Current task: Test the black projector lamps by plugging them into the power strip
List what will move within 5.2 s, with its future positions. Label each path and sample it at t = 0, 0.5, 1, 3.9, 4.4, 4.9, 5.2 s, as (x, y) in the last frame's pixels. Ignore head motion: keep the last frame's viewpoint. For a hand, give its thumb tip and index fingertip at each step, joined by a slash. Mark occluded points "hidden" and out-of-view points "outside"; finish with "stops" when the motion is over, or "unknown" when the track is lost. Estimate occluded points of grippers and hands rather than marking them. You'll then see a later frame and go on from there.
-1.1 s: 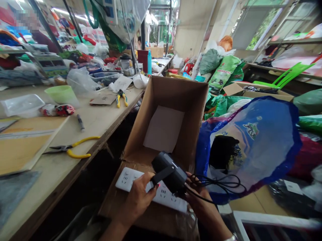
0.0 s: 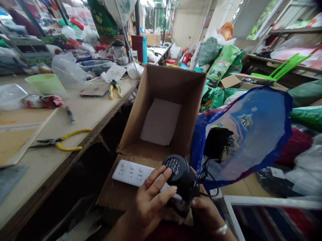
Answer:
black projector lamp: (180, 178) (178, 180) (177, 193) hidden hidden hidden hidden
black projector lamp: hidden hidden hidden (218, 199) (171, 190) (189, 197) (178, 197)
left hand: (167, 198)/(175, 190) (148, 185)/(162, 166) (154, 199)/(167, 185) (185, 210)/(184, 173) (161, 198)/(168, 177) (170, 200)/(174, 173) (174, 210)/(174, 190)
right hand: (192, 201)/(186, 169) (185, 199)/(189, 171) (189, 207)/(189, 183) (303, 138)/(278, 145) (210, 183)/(197, 169) unknown

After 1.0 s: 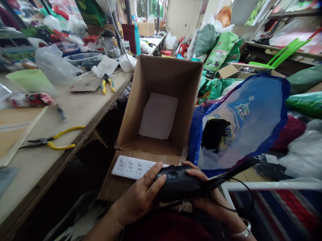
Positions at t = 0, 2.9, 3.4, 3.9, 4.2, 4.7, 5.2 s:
black projector lamp: hidden (216, 187) (171, 181) (188, 186) (178, 187) (181, 194) (138, 172)
left hand: (155, 191)/(167, 177) (185, 198)/(184, 165) (162, 189)/(167, 169) (170, 190)/(173, 165) (175, 199)/(174, 181) (164, 196)/(162, 183) (109, 155)/(117, 165)
right hand: (189, 195)/(188, 173) (298, 124)/(274, 132) (207, 172)/(196, 160) unknown

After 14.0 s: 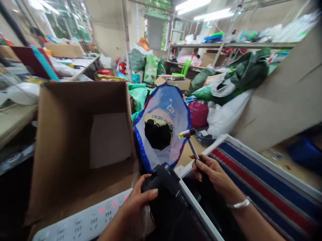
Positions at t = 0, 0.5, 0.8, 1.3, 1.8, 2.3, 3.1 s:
black projector lamp: (162, 186) (173, 184) (170, 182) (167, 180) (168, 181) (169, 182) (173, 181)
small mallet with yellow tip and black handle: (194, 151) (194, 182) (197, 184) (203, 193) (222, 185) (211, 191) (199, 198)
left hand: (157, 189)/(154, 176) (174, 190)/(169, 180) (170, 183)/(165, 176) (164, 175)/(162, 171) (166, 180)/(162, 172) (169, 185)/(163, 173) (173, 191)/(161, 173)
right hand: (195, 163)/(190, 159) (184, 191)/(184, 186) (198, 190)/(193, 188) (203, 196)/(196, 185) (215, 188)/(207, 175) (205, 193)/(204, 192) (188, 200)/(191, 187)

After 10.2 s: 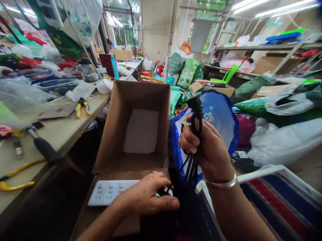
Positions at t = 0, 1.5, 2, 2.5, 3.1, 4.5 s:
black projector lamp: (166, 203) (117, 195) (136, 203) (125, 176) (131, 170) (136, 171)
left hand: (180, 211)/(173, 197) (94, 189)/(98, 185) unknown
right hand: (199, 114)/(191, 120) (204, 155)/(202, 145) (147, 186)/(149, 156) (160, 173)/(161, 173) (158, 184)/(156, 184) (156, 197)/(152, 185)

